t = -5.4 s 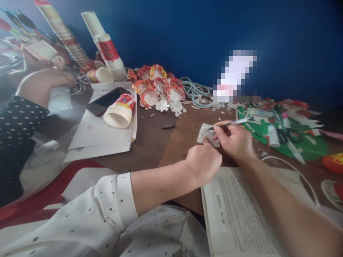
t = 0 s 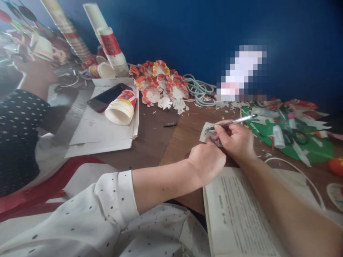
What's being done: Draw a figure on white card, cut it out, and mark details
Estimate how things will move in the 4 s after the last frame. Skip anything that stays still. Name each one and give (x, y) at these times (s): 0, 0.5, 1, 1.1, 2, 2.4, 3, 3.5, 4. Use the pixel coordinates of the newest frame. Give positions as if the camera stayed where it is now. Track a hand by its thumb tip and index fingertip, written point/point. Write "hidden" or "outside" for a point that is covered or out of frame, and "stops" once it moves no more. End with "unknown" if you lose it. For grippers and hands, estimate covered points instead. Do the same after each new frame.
silver and black pen: (234, 122) (234, 122) (234, 121) (236, 121) (242, 129) (224, 134) (224, 132) (245, 125) (238, 124)
right hand: (215, 125)/(214, 127) (216, 123)/(215, 127) (218, 122)/(217, 125) (218, 122)/(217, 125) (227, 124)/(224, 121) (221, 131)/(218, 128) (221, 129)/(217, 128) (225, 122)/(221, 122) (222, 123)/(219, 127)

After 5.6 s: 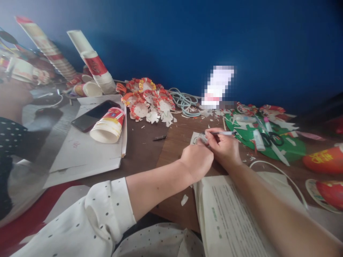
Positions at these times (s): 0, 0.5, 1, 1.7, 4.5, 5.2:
silver and black pen: (221, 133) (228, 132) (227, 135) stops
left hand: (205, 154)/(204, 150) (204, 154)/(205, 148) (203, 154)/(203, 148) (202, 153)/(204, 142) (205, 152)/(207, 144) (204, 152)/(204, 147)
right hand: (207, 132)/(205, 133) (212, 131)/(210, 132) (215, 131)/(212, 127) (215, 132)/(212, 129) (213, 135)/(210, 136) (214, 135)/(212, 136)

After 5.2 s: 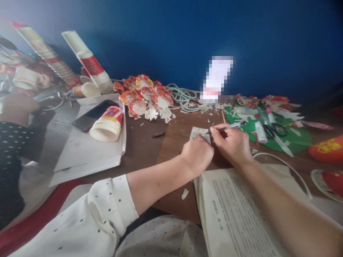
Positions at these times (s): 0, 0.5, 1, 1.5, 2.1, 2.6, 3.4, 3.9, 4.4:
silver and black pen: (225, 128) (226, 127) (220, 135) (213, 139) (217, 137) (225, 133) (237, 129) stops
small white card with figure: (199, 136) (200, 136) (199, 135) (201, 134) (201, 138) (203, 135) (209, 126) (208, 127) (211, 128)
left hand: (203, 147)/(204, 141) (203, 147)/(205, 141) (203, 148)/(207, 138) (202, 147)/(204, 141) (196, 133)/(191, 141) (202, 130)/(193, 137) (206, 127)/(199, 132) (207, 125)/(199, 130) (210, 125)/(201, 130)
right hand: (213, 128)/(211, 130) (213, 128)/(212, 132) (215, 130)/(210, 125) (208, 135)/(207, 129) (209, 132)/(207, 131) (213, 128)/(212, 127) (211, 127)/(217, 121) (213, 127)/(216, 120) (217, 128)/(208, 121)

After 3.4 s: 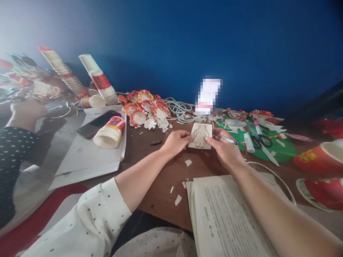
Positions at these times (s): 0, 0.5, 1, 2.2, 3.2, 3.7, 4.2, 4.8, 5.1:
left hand: (198, 136)/(192, 141) (199, 134)/(192, 139) (200, 135)/(193, 139) (202, 137)/(201, 136) (200, 138)/(199, 140) stops
right hand: (203, 136)/(208, 131) (204, 136)/(207, 131) (206, 137)/(199, 131) (201, 137)/(206, 131) (204, 138)/(206, 131) (200, 138)/(205, 132) stops

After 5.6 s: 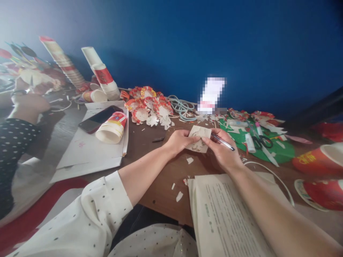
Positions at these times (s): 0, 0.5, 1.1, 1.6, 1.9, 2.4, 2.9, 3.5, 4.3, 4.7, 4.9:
silver and black pen: (222, 141) (224, 140) (226, 139) (225, 139) (230, 140) (235, 140) (227, 139) (222, 139) (226, 136) (226, 138) (224, 144)
small white card with figure: (199, 139) (198, 139) (199, 138) (199, 137) (200, 132) (212, 138) (196, 136) (198, 139) (195, 135) stops
left hand: (204, 138)/(198, 139) (203, 137)/(199, 138) (202, 136)/(202, 136) (203, 134)/(201, 137) (200, 131)/(198, 133) (203, 137)/(203, 138) (200, 133)/(197, 135) (203, 137)/(199, 138) (198, 137)/(195, 137) stops
right hand: (202, 137)/(207, 132) (207, 132)/(209, 131) (207, 135)/(208, 130) (207, 135)/(209, 129) (213, 130)/(214, 127) (224, 126)/(220, 126) (210, 133)/(211, 128) (202, 136)/(206, 131) (213, 129)/(212, 127) (212, 130)/(210, 128) (210, 133)/(208, 130)

